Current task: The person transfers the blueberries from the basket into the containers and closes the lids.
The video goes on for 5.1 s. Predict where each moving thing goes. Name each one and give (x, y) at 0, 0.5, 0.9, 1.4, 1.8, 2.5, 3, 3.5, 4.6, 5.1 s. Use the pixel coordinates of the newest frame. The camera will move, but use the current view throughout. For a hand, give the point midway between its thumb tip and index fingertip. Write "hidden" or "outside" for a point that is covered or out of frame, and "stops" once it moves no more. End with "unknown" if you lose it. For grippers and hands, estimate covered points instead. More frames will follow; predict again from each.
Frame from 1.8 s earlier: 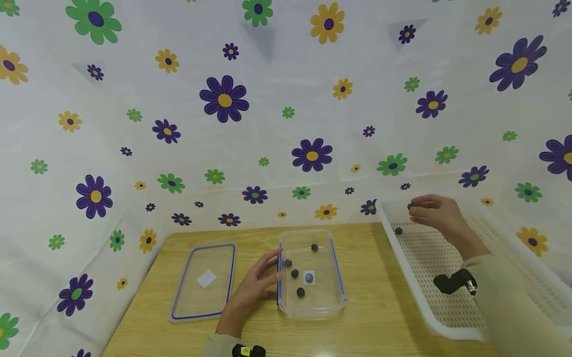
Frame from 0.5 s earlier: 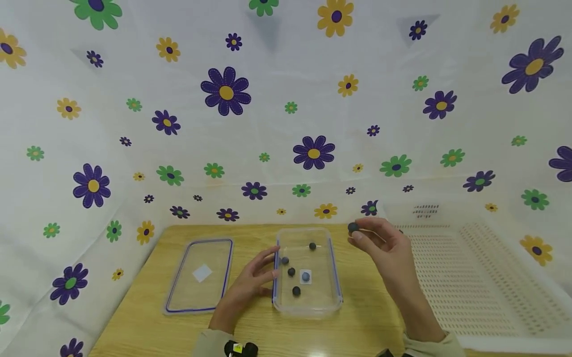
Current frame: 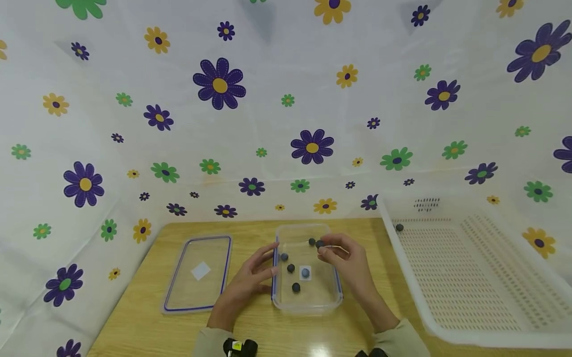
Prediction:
dark blueberry: (320, 245) (292, 263) stops
dark blueberry: (399, 227) (399, 227) (399, 227) (399, 227) (399, 227) (399, 229) (406, 221) (405, 205) (343, 229) (321, 249)
right hand: (322, 243) (320, 247) (324, 238) (379, 193) (396, 188) (398, 227) (404, 220) (401, 203) (346, 225) (323, 242)

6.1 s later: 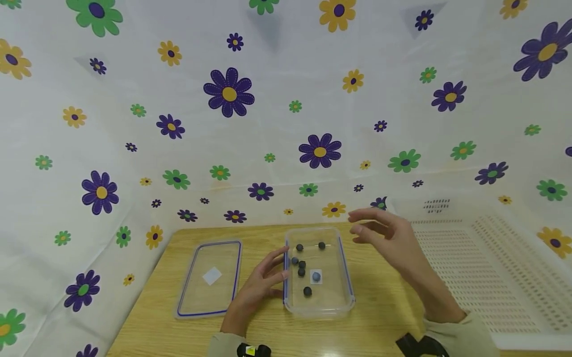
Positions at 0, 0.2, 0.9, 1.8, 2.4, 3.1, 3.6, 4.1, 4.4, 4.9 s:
lighter blue blueberry: hidden hidden hidden (414, 221) (389, 211) (345, 230) (328, 246) (326, 250) (314, 251) (314, 251)
right hand: (352, 220) (382, 196) (406, 230) (409, 219) (388, 209) (348, 230) (330, 244) (326, 249) (325, 249) (342, 232)

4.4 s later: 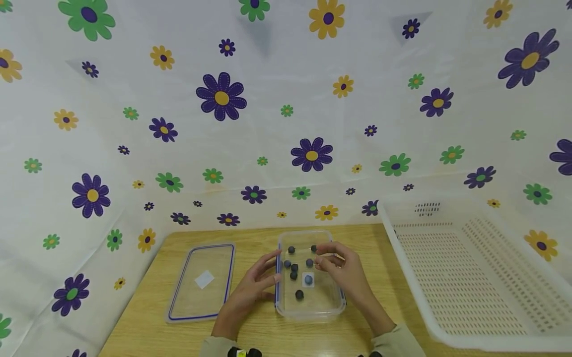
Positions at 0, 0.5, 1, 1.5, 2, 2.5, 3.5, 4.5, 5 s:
dark blueberry: hidden hidden hidden hidden hidden hidden (397, 222) (350, 220) (324, 238)
right hand: (317, 252) (332, 235) (390, 201) (394, 210) (397, 229) (394, 237) (392, 221) (350, 220) (327, 237)

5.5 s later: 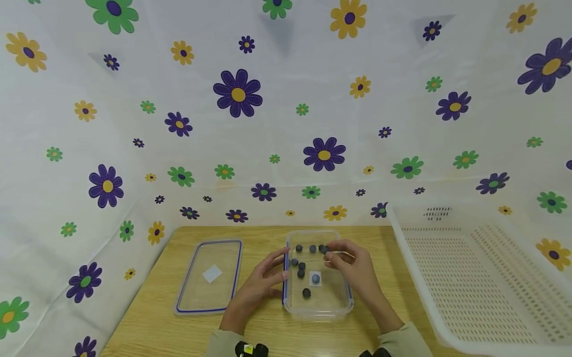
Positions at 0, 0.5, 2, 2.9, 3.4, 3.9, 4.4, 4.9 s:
dark blueberry: (325, 250) (309, 272) stops
dark blueberry: hidden hidden hidden hidden (406, 230) (413, 210) (402, 213) (355, 225)
right hand: (328, 249) (328, 250) (406, 205) (399, 238) (402, 229) (411, 209) (402, 214) (356, 225)

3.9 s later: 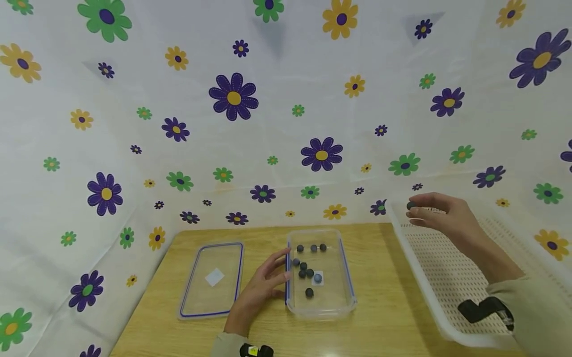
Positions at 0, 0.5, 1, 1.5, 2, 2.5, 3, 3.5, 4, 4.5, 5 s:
dark blueberry: (411, 206) (400, 210) (354, 224) (336, 237) (327, 248) (334, 264) stops
clear plastic lid with blue rim: (213, 280) (213, 280) (213, 280) (213, 280) (213, 280) (213, 280) (213, 280) (213, 280) (213, 280) (213, 279) (223, 261)
left hand: (291, 258) (292, 259) (291, 258) (291, 258) (291, 258) (290, 257) (265, 251) (206, 253) (187, 264) (192, 263) (200, 247)
right hand: (409, 205) (400, 211) (355, 224) (338, 236) (331, 244) (330, 244) (314, 245) (269, 261) (246, 278) (245, 276) (255, 260)

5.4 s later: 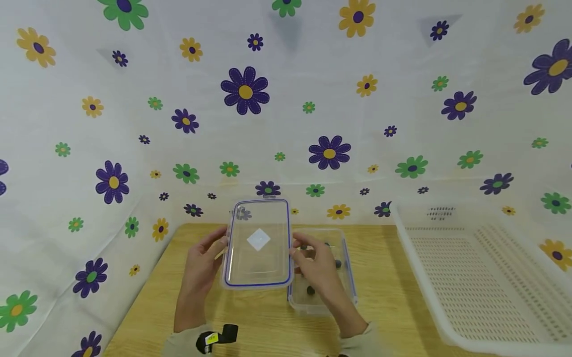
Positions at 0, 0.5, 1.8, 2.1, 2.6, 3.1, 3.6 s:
clear plastic lid with blue rim: (258, 243) (310, 237) (321, 247) (322, 255) (321, 264) (321, 263) hidden
left hand: (231, 232) (278, 232) (294, 241) (297, 248) (299, 258) (298, 254) unknown
right hand: (293, 240) (340, 231) (348, 236) (347, 246) (345, 255) (346, 253) unknown

